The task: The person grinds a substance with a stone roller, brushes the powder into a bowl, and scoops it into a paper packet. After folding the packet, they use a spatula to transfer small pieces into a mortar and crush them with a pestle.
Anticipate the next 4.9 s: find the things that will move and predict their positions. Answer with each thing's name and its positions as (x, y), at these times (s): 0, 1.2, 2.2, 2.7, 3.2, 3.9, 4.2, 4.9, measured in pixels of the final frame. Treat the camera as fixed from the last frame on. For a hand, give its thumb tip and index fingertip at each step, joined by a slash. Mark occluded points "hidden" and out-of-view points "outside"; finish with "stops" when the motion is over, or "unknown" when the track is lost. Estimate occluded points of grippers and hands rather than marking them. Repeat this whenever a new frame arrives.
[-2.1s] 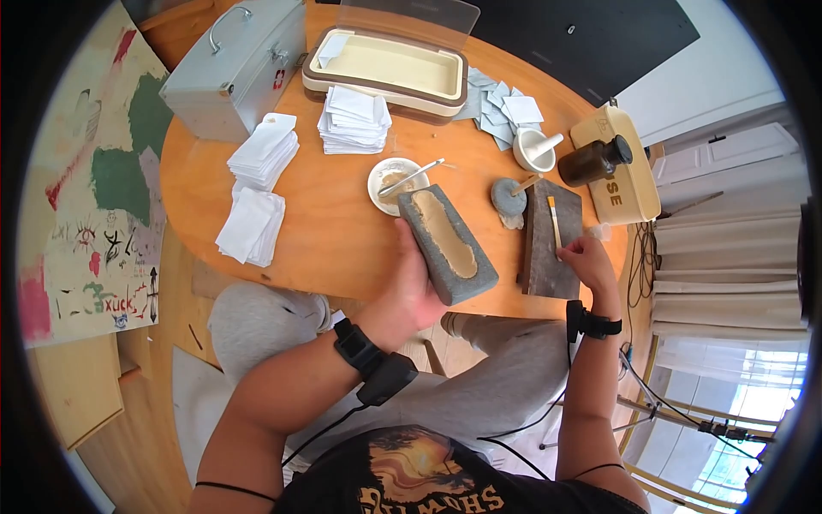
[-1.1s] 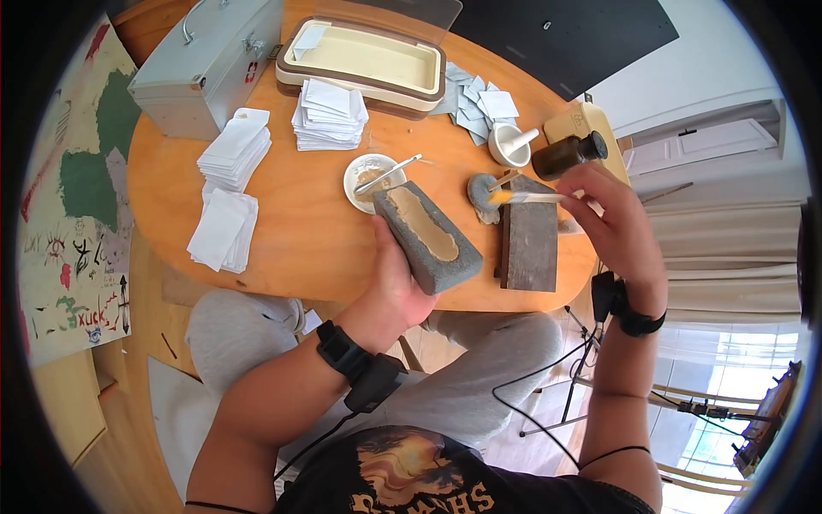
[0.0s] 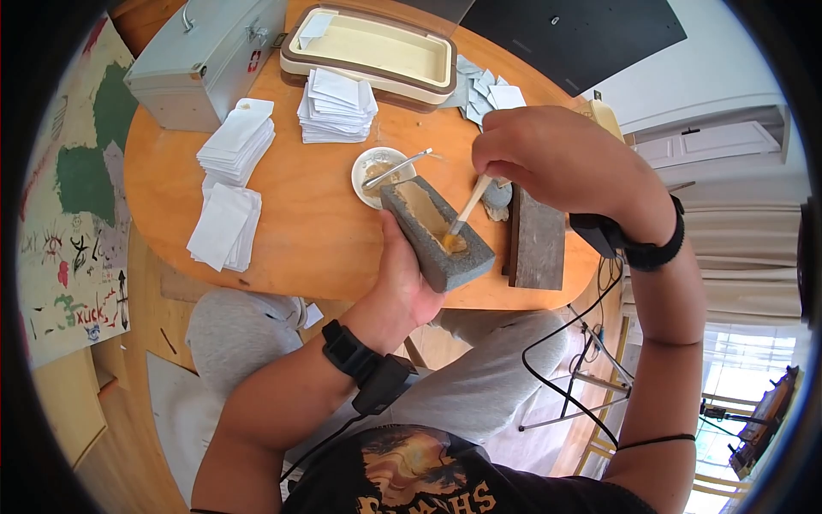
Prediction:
small wooden brush with yellow bristles: (471, 203) (450, 176) (465, 192) (459, 194) (461, 186) (474, 214) (445, 182) (457, 174)
right hand: (503, 167)/(501, 166) (481, 136)/(476, 137) (515, 150)/(506, 150) (492, 161)/(503, 161) (499, 147)/(510, 145) (516, 176)/(522, 175) (483, 151)/(488, 150) (493, 140)/(494, 140)

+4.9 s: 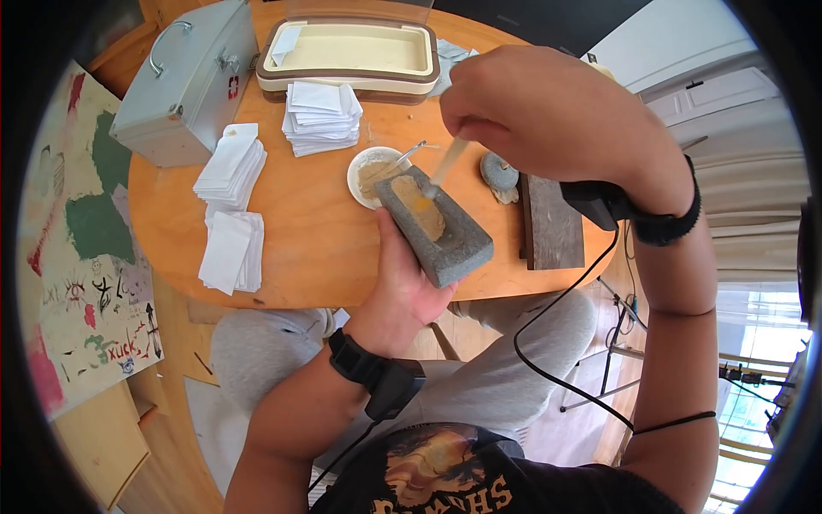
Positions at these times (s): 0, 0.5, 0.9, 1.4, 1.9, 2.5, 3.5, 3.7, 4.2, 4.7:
small wooden brush with yellow bristles: (446, 164) (425, 155) (441, 161) (418, 141) (418, 145) (425, 148) (423, 147) (429, 172) (424, 166) (415, 169)
right hand: (473, 122)/(475, 122) (443, 118)/(446, 118) (458, 118)/(456, 117) (445, 106)/(437, 102) (437, 113)/(439, 111) (452, 117)/(449, 117) (449, 117)/(445, 115) (453, 133)/(455, 130) (451, 132)/(443, 129) (432, 126)/(434, 124)

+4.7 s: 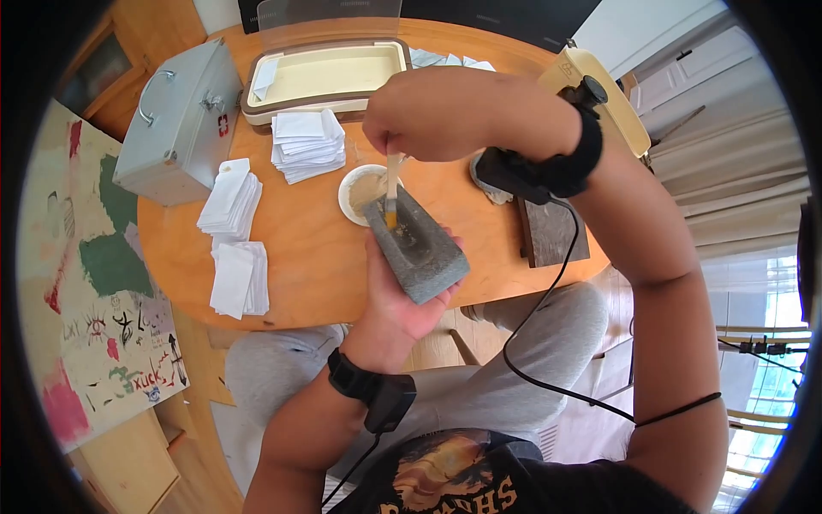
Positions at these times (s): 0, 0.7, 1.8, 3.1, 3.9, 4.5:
small wooden brush with yellow bristles: (392, 184) (430, 201) (402, 197) (380, 162) (416, 196) (427, 187)
left hand: (374, 224)/(425, 220) (361, 225)/(441, 227) (370, 225)/(431, 225) stops
right hand: (401, 140)/(406, 138) (444, 165)/(441, 160) (408, 171)/(409, 164) (368, 129)/(385, 133) (411, 156)/(429, 164) (419, 141)/(447, 154)

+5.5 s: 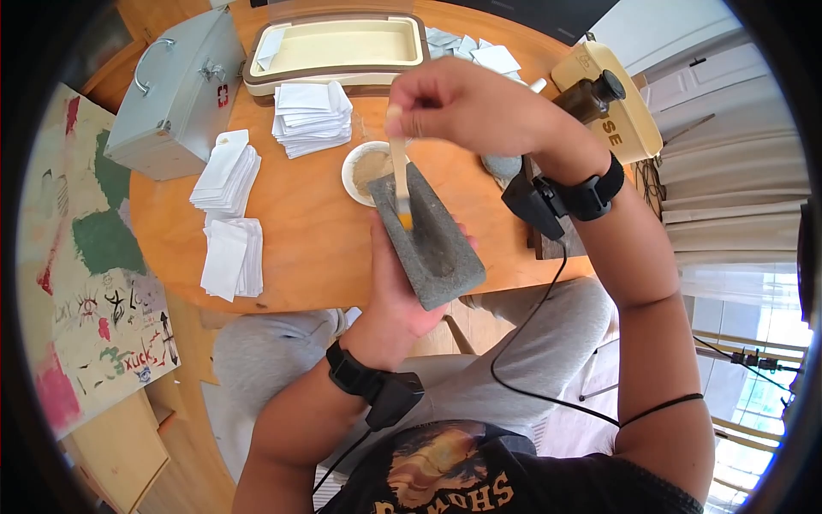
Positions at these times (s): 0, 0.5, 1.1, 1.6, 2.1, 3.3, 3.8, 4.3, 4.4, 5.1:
gray stone grinding trough: (426, 234) (423, 234) (424, 237) (424, 235) (423, 232) (432, 240) (456, 239) (474, 241) (503, 247) (597, 151)
small wooden brush with yellow bristles: (399, 167) (385, 144) (412, 197) (411, 171) (422, 187) (463, 254) (484, 269) (497, 257) (526, 254) (602, 161)
left hand: (370, 207)/(436, 206) (373, 206)/(437, 210) (369, 207)/(439, 211) (369, 206)/(439, 209) (367, 205)/(435, 206) (377, 214)/(449, 215) (393, 216)/(452, 204) (418, 226)/(471, 206) (441, 221)/(491, 214) (506, 265)/(517, 257)
right hand: (383, 119)/(405, 126) (375, 104)/(399, 111) (388, 146)/(412, 152) (397, 118)/(430, 127) (407, 147)/(432, 145) (494, 289)/(492, 260) (473, 299)/(506, 214) (479, 281)/(515, 189) (508, 269)/(542, 184) (590, 166)/(613, 145)

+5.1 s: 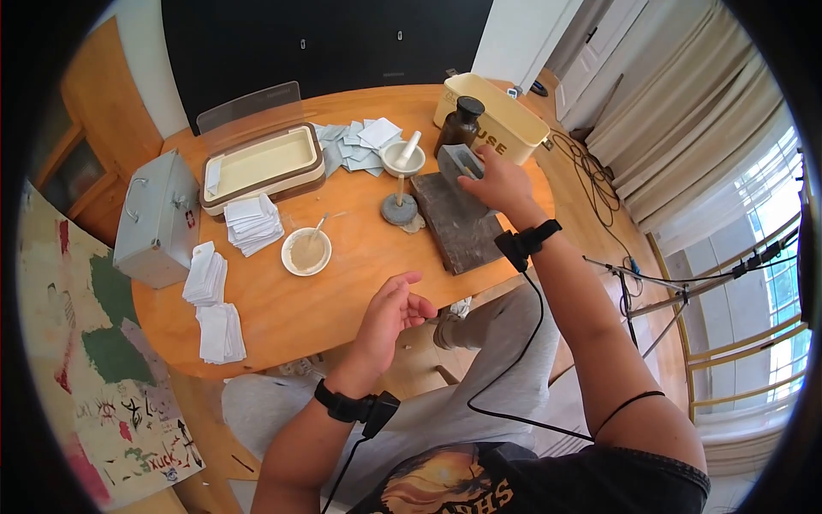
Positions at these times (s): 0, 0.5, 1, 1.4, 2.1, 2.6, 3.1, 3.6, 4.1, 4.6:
gray stone grinding trough: (462, 167) (455, 189) (463, 194) stops
small wooden brush with yellow bristles: (471, 172) (461, 188) (475, 202) stops
white paper packet: (245, 211) (245, 211) (245, 211) (245, 211) (245, 211) (246, 211) (240, 210) (297, 212) (356, 251) (354, 258)
left hand: (400, 281)/(418, 275) (413, 293)/(430, 290) (363, 294)/(369, 229) (285, 246)/(280, 242) (241, 230)/(231, 225) (250, 222)/(230, 220) (245, 218)/(223, 214) (266, 230)/(277, 223) (312, 256)/(358, 256) (368, 285)/(336, 237)
right hand: (463, 181)/(481, 154) (446, 191)/(475, 158) (354, 239)/(341, 207) (382, 224)/(364, 205) (375, 258)/(364, 230) (372, 271)/(361, 247) (375, 271)/(363, 248) (368, 256)/(365, 234) (381, 233)/(384, 239) (368, 250)/(370, 265)

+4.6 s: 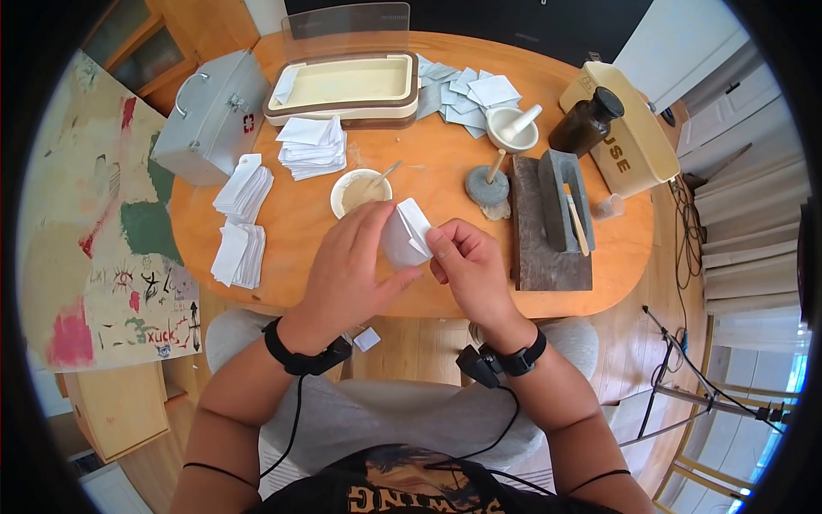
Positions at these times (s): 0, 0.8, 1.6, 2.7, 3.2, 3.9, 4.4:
white paper packet: (406, 234) (323, 208) (339, 218) (348, 236) (353, 235) stops
thin metal spatula spoon: (383, 176) (383, 176) (383, 176) (415, 234) (422, 230) (434, 227) (438, 229)
left hand: (412, 270)/(392, 201) (336, 231)/(319, 191) (349, 239)/(336, 210) (351, 259)/(338, 225) (354, 258)/(342, 224) stops
right hand: (427, 230)/(424, 248) (406, 206)/(404, 184) (398, 220)/(398, 193) (441, 233)/(451, 230) (444, 238)/(458, 240) (459, 235)/(472, 238) (463, 229)/(477, 230)

